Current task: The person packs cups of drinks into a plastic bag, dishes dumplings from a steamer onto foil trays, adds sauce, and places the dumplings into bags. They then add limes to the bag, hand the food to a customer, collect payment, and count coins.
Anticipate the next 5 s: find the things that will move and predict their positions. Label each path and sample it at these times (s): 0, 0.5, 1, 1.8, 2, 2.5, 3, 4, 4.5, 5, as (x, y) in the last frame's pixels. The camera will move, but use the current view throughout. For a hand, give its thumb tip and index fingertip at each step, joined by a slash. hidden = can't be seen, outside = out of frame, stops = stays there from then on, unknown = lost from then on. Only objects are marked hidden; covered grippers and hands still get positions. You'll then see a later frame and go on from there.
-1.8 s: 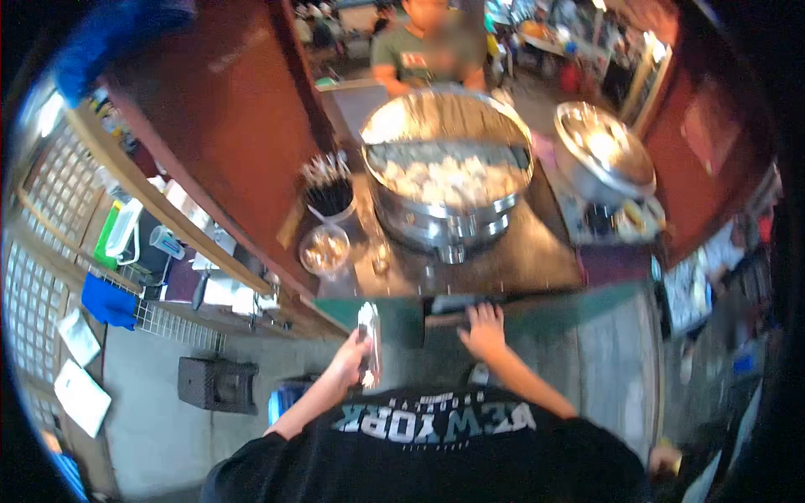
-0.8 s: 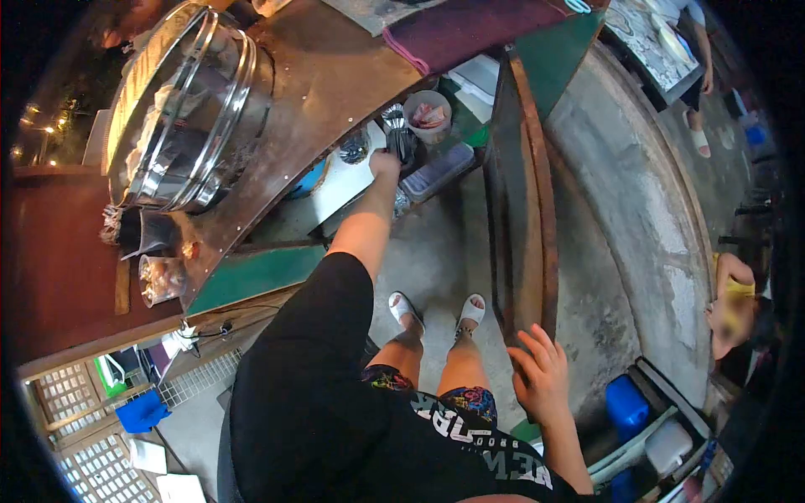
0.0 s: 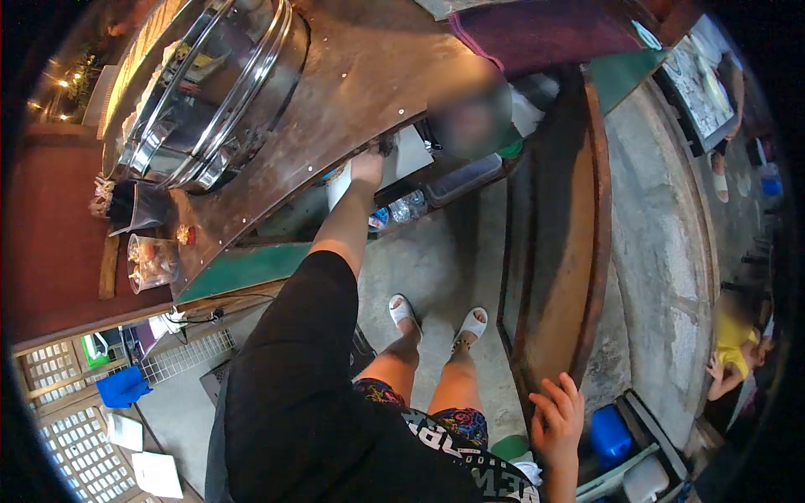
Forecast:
wooden cabinet door: (557, 241) (540, 246) (537, 252) (520, 254) (504, 255) (473, 260) (381, 274) hidden hidden hidden
fluted foil tray: hidden hidden (384, 143) (381, 157) (380, 164) (367, 177) (208, 354) (297, 4) (199, 41) (126, 341)
fluted foil tray: hidden hidden hidden hidden hidden hidden (295, 299) (375, 37) (327, 59) (328, 79)
left hand: (377, 162)/(376, 157) (374, 156)/(372, 147) (373, 165)/(378, 153) (371, 178)/(371, 175) (373, 179)/(370, 172) (367, 204)/(362, 201) (225, 402)/(220, 393) (288, 49)/outside (165, 51)/(192, 43) (117, 353)/(117, 316)
right hand: (540, 413)/(535, 398) (517, 408)/(510, 396) (517, 409)/(511, 395) (482, 402)/(475, 392) (463, 397)/(456, 387) (431, 384)/(428, 378) (327, 317)/(336, 317) (342, 0)/outside (222, 16)/(217, 10) (82, 243)/(84, 235)

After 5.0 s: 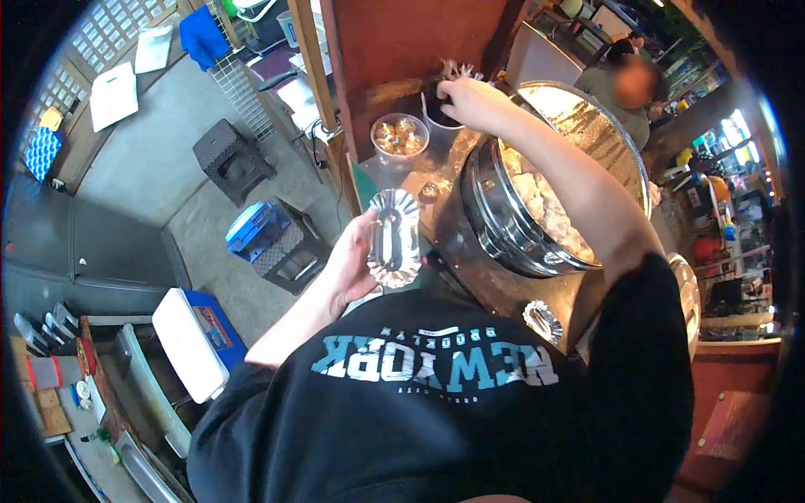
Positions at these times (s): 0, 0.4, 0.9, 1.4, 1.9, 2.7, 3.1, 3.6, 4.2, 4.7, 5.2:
fluted foil tray: (394, 238) (347, 233) (426, 221) (459, 222) (477, 210) (476, 208) (468, 197) (477, 179) (472, 198) (470, 205) (484, 221)
white plastic fork: (426, 111) (437, 108) (542, 163) (552, 157) (564, 159) (547, 159) (547, 186) (506, 190) (502, 199) (499, 209) (505, 248)
steamed dumpling: hidden hidden (534, 160) (536, 162) (532, 157) (489, 177) (474, 166) (477, 150) (480, 170) (480, 180) (496, 196)
steamed dumpling: hidden hidden hidden hidden hidden hidden (541, 204) (476, 185) (465, 207) (461, 221) (475, 236)
left hand: (371, 213)/(411, 221) (322, 207)/(366, 218) (414, 181)/(450, 202) (447, 185)/(474, 184) (467, 172)/(491, 176) (462, 164)/(499, 181) (450, 158)/(486, 167) (458, 144)/(486, 145) (460, 161)/(484, 156) (458, 165)/(487, 174) (477, 184)/(507, 196)
right hand: (445, 106)/(447, 98) (442, 84)/(446, 81) (567, 169)/(567, 165) (575, 171)/(574, 170) (585, 164)/(578, 161) (568, 165)/(563, 164) (563, 191)/(563, 189) (537, 203)/(534, 197) (530, 220)/(526, 215) (530, 231)/(531, 221) (515, 267)/(521, 259)

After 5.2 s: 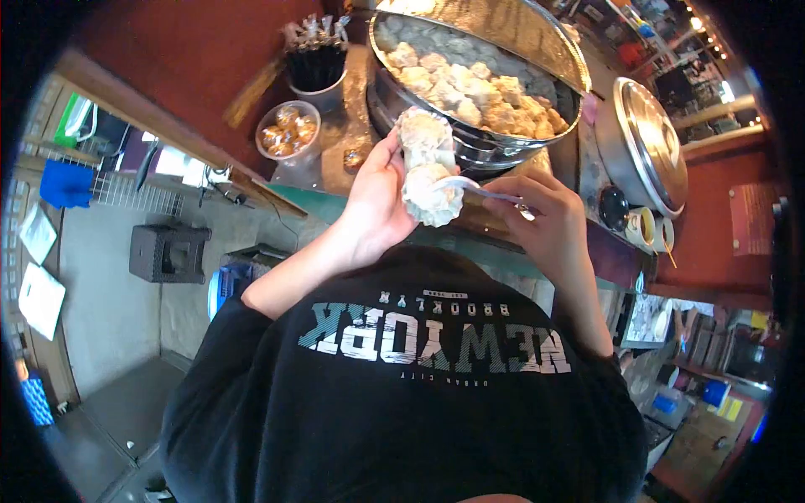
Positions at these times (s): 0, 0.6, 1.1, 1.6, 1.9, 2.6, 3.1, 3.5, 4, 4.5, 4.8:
fluted foil tray: (429, 167) (525, 207) (627, 231) (647, 245) (646, 246) (639, 244) (640, 237) (639, 231) (636, 231) (599, 224) (587, 203)
white plastic fork: (472, 187) (566, 134) hidden hidden hidden hidden hidden hidden hidden (567, 139) (567, 139)
steamed dumpling: (425, 133) (545, 179) (642, 218) (658, 237) (656, 237) (650, 233) (649, 225) (648, 220) (647, 221) (615, 217) (601, 199)
steamed dumpling: (430, 190) (511, 229) (616, 243) (639, 253) (638, 255) (631, 253) (632, 247) (631, 240) (628, 239) (587, 228) (573, 206)
left hand: (396, 134)/(436, 127) (516, 175)/(538, 173) (632, 208)/(640, 213) (655, 227)/(661, 238) (653, 227)/(660, 238) (647, 225)/(653, 233) (646, 217)/(654, 226) (644, 213)/(653, 220) (642, 212)/(651, 223) (609, 195)/(615, 217) (587, 167)/(594, 196)
right hand: (494, 202)/(495, 190) (610, 150)/(610, 139) (677, 260)/(674, 258) (685, 274)/(680, 267) (686, 281)/(681, 274) (684, 279)/(678, 272) (680, 282)/(672, 276) (678, 282)/(672, 278) (691, 274)/(686, 268) (643, 249)/(661, 221) (607, 214)/(607, 172)

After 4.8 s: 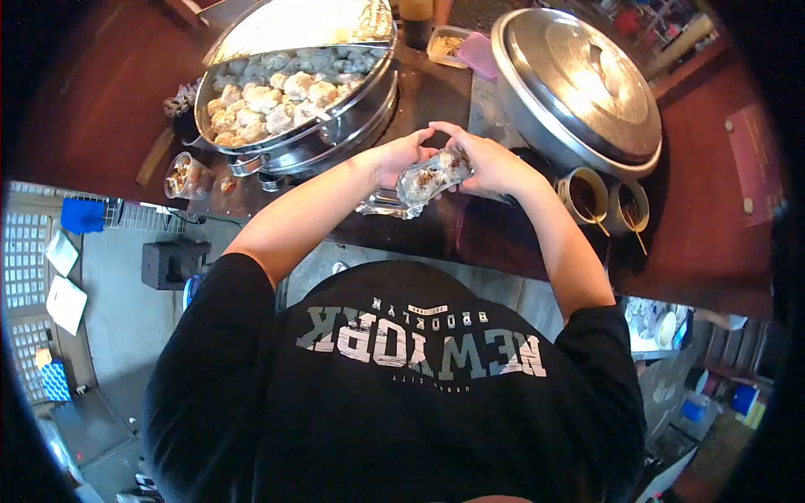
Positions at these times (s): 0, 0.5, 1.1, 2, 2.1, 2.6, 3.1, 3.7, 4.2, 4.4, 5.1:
fluted foil tray: (434, 176) (424, 150) stops
fluted foil tray: (387, 204) (387, 204) (330, 240) (170, 215) (168, 211) (189, 186) (199, 178) (203, 175) (181, 172) stops
white plastic fork: (321, 114) (321, 114) (322, 117) (304, 108) (309, 107) (310, 99) (318, 73) (231, 119) (284, 75) (294, 81) (208, 161)
steamed dumpling: (452, 165) (439, 141) stops
steamed dumpling: (418, 184) (412, 157) stops
steamed dumpling: hidden hidden hidden hidden (285, 108) (289, 105) (285, 93) (221, 143) (209, 133) (208, 134) (200, 138)
steamed dumpling: hidden hidden hidden hidden hidden hidden hidden hidden (256, 97) (255, 96) (183, 182)
left hand: (432, 129)/(458, 164) (390, 142)/(393, 143) (328, 226)/(330, 219) (167, 210)/(202, 173) (166, 195)/(196, 161) (183, 157)/(212, 142) (197, 149)/(223, 140) (198, 143)/(227, 134) (172, 150)/(198, 127) (173, 152)/(199, 130) (171, 155)/(191, 132)
right hand: (465, 185)/(437, 125) (450, 153)/(419, 113) (313, 110)/(321, 98) (304, 112)/(300, 108) (316, 97)/(310, 93) (313, 92)/(317, 88) (318, 61)/(319, 64) (223, 110)/(227, 104) (284, 68)/(289, 68) (295, 74)/(303, 70) (209, 159)/(196, 153)

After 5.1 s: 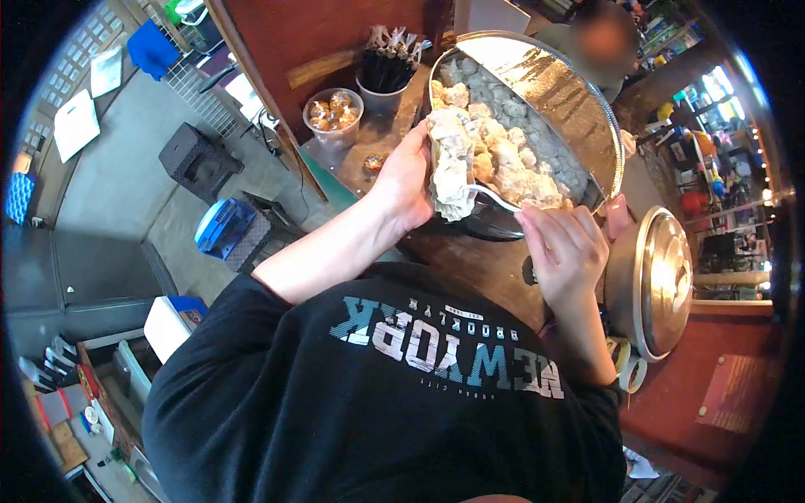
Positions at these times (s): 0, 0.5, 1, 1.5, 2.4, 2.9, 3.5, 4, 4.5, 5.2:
fluted foil tray: (452, 165) (372, 144) (310, 142) (299, 135) (583, 332) (606, 372) (603, 373) (596, 361) (593, 350) (595, 356)
white plastic fork: (493, 196) (438, 66) hidden hidden hidden hidden hidden hidden hidden hidden
steamed dumpling: (450, 132) (368, 122) (309, 121) (302, 114) (597, 317) (620, 367) (618, 368) (612, 353) (608, 342) (612, 349)
steamed dumpling: (452, 187) (377, 162) (312, 158) (292, 155) (570, 344) (601, 382) (597, 383) (590, 372) (587, 363) (588, 365)
long gold sauce spoon: hidden hidden hidden hidden (629, 394) (635, 391) (627, 396) (620, 391) (613, 391) (625, 376)
hinged steel steamer lid: (556, 94) (556, 94) (556, 94) (560, 86) (521, 131) stops
left hand: (423, 122)/(461, 124) (341, 116)/(376, 110) (285, 125)/(318, 113) (280, 113)/(309, 104) (597, 310)/(609, 320) (622, 356)/(625, 369) (617, 355)/(621, 369) (610, 341)/(613, 355) (604, 330)/(611, 342) (607, 337)/(614, 349)
right hand: (527, 220)/(531, 209) (466, 75)/(465, 69) (462, 14)/(478, 15) (635, 83)/(635, 85) (628, 403)/(626, 409) (635, 410)/(633, 403) (631, 420)/(629, 412) (627, 418)/(624, 411) (617, 415)/(615, 411) (632, 402)/(629, 394)

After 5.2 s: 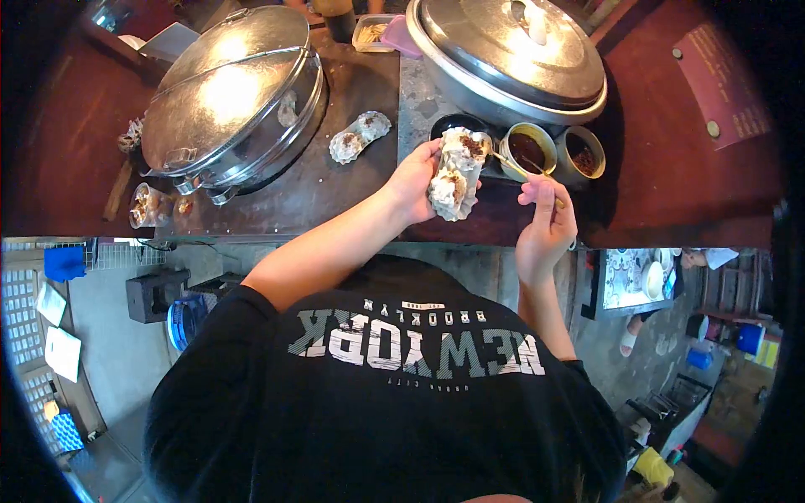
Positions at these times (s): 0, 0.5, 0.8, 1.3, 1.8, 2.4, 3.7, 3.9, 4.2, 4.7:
fluted foil tray: (458, 174) (428, 177) (389, 190) (358, 192) (333, 197) stops
steamed dumpling: (464, 148) (439, 153) (405, 172) (373, 181) (366, 178) stops
steamed dumpling: (449, 191) (416, 193) (375, 205) (348, 201) (327, 202) stops
long gold sauce spoon: (506, 161) (591, 169) (588, 179) stops
clear plastic bag: hidden hidden hidden hidden hidden hidden (296, 164) (314, 173) (285, 213) (219, 294)
left hand: (442, 142)/(473, 145) (420, 146)/(449, 149) (374, 145)/(415, 167) (343, 153)/(374, 183) (279, 192)/(295, 193) (189, 232)/(202, 223) (237, 192)/(252, 191) (238, 189)/(254, 186) (240, 214)/(242, 222) (198, 280)/(195, 273)
right hand: (549, 186)/(537, 179) (605, 172)/(603, 170) (537, 177)/(570, 150) (387, 192)/(352, 148) (314, 48)/(269, 9) unknown

